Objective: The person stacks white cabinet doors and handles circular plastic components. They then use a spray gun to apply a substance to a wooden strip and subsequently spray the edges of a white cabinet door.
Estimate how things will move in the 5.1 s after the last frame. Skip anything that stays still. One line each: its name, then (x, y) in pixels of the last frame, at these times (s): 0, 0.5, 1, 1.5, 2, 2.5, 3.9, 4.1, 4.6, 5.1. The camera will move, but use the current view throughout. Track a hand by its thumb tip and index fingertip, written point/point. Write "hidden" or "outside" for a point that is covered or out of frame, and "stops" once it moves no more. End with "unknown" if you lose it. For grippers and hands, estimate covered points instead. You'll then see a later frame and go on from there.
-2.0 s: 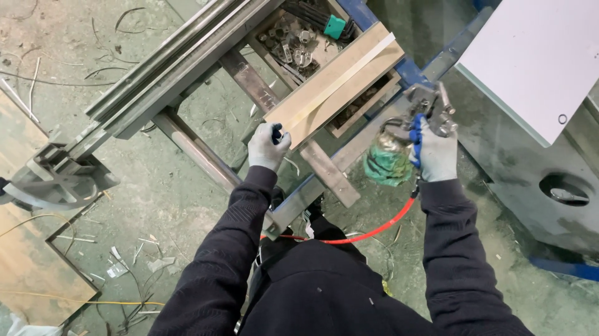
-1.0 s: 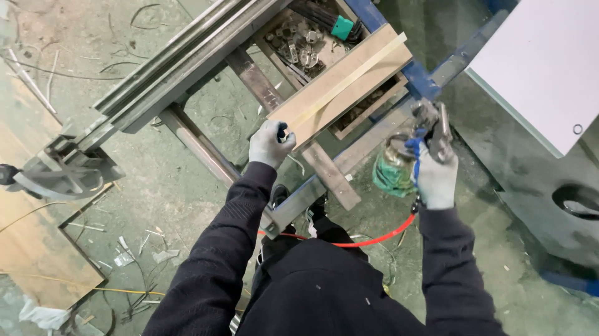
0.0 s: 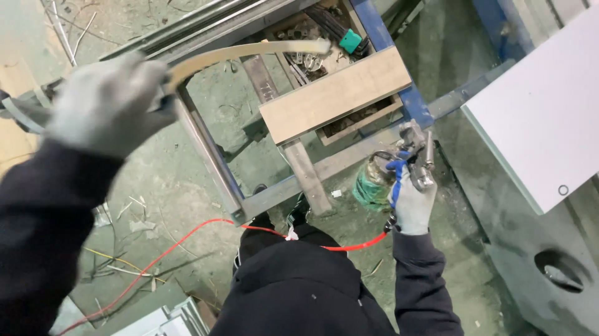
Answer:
metal spray gun with green cup and red hose: (399, 166) (354, 150) (165, 207) (33, 208) outside outside outside outside outside (72, 221)
thin pale wooden edging strip: (245, 49) (4, 170) (3, 179) outside outside outside outside outside outside outside
left hand: (167, 95)/(159, 80) outside outside outside outside outside outside outside outside (93, 248)/(90, 232)
right hand: (401, 165)/(392, 166) (379, 141)/(356, 134) (155, 201)/(162, 183) (30, 208)/(33, 203) (2, 233)/outside outside outside outside outside (67, 227)/(61, 219)

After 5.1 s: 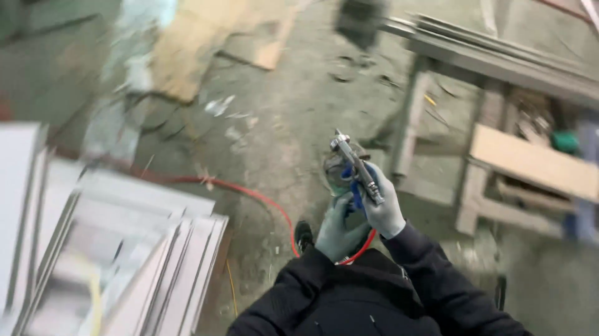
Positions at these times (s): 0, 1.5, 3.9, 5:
metal spray gun with green cup and red hose: (349, 170) outside hidden outside
left hand: (375, 226)/(359, 197) outside outside outside
right hand: (360, 180)/(360, 163) outside unknown

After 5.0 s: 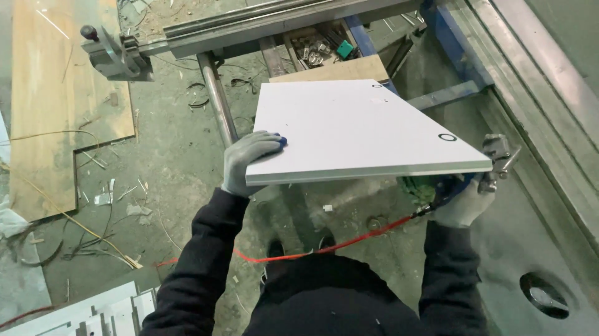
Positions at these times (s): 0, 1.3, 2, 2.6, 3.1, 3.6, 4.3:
metal spray gun with green cup and red hose: (487, 163) (360, 275) (317, 292) (313, 301) (284, 298) (293, 300) (277, 300)
white cabinet door with two hinge holes: (342, 126) (346, 132) (339, 135) (341, 136) (339, 136) (336, 137) (332, 137)
left hand: (282, 172)/(282, 148) (309, 168)/(312, 155) (309, 169)/(312, 158) (307, 173)/(316, 161) (308, 174)/(316, 161) (308, 172)/(312, 162) (303, 171)/(309, 165)
right hand: (474, 165)/(473, 152) (356, 281)/(365, 252) (297, 294)/(334, 245) (297, 290)/(301, 287) (273, 297)/(286, 287) (272, 303)/(318, 246) (264, 307)/(283, 273)

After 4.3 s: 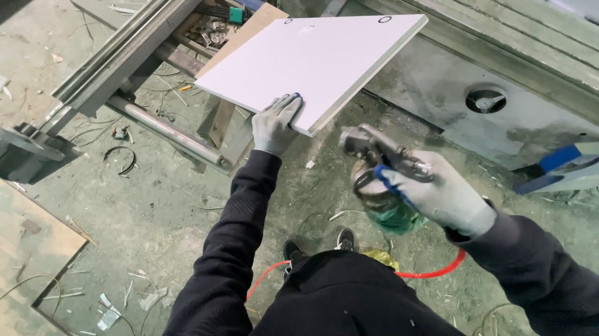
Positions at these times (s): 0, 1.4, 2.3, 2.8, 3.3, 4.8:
metal spray gun with green cup and red hose: (382, 170) (403, 141) (414, 134) (432, 126) (443, 115) (467, 89)
right hand: (379, 179)/(368, 154) (398, 152)/(388, 115) (429, 123)/(405, 102) (430, 120)/(423, 109) (482, 92)/(436, 97) (482, 70)/(460, 81)

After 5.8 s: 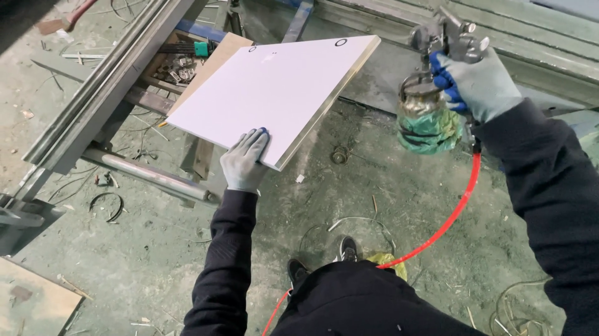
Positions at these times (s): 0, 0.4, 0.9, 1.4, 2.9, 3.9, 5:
metal spray gun with green cup and red hose: (438, 71) (397, 124) (388, 134) (367, 161) (343, 189) (338, 76) (296, 67)
white cabinet door with two hinge holes: (268, 91) (268, 91) (269, 92) (270, 93) (266, 92) (191, 28) hidden
left hand: (270, 141)/(268, 135) (267, 139)/(268, 134) (270, 139)/(268, 131) (273, 144)/(272, 132) (271, 134)/(270, 127) (144, 26)/(134, 24) unknown
right hand: (430, 54)/(436, 70) (392, 117)/(394, 106) (381, 130)/(372, 134) (347, 163)/(343, 166) (334, 201)/(330, 191) (333, 72)/(335, 61) (293, 62)/(289, 54)

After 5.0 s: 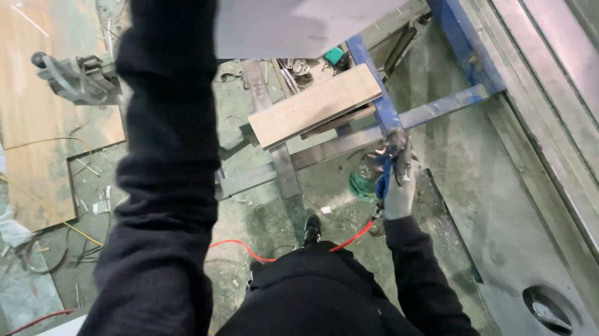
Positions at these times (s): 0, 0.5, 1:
metal spray gun with green cup and red hose: (387, 165) (293, 163) (195, 247)
right hand: (389, 159)/(395, 148) (294, 172)/(295, 153) (208, 278)/(192, 241)

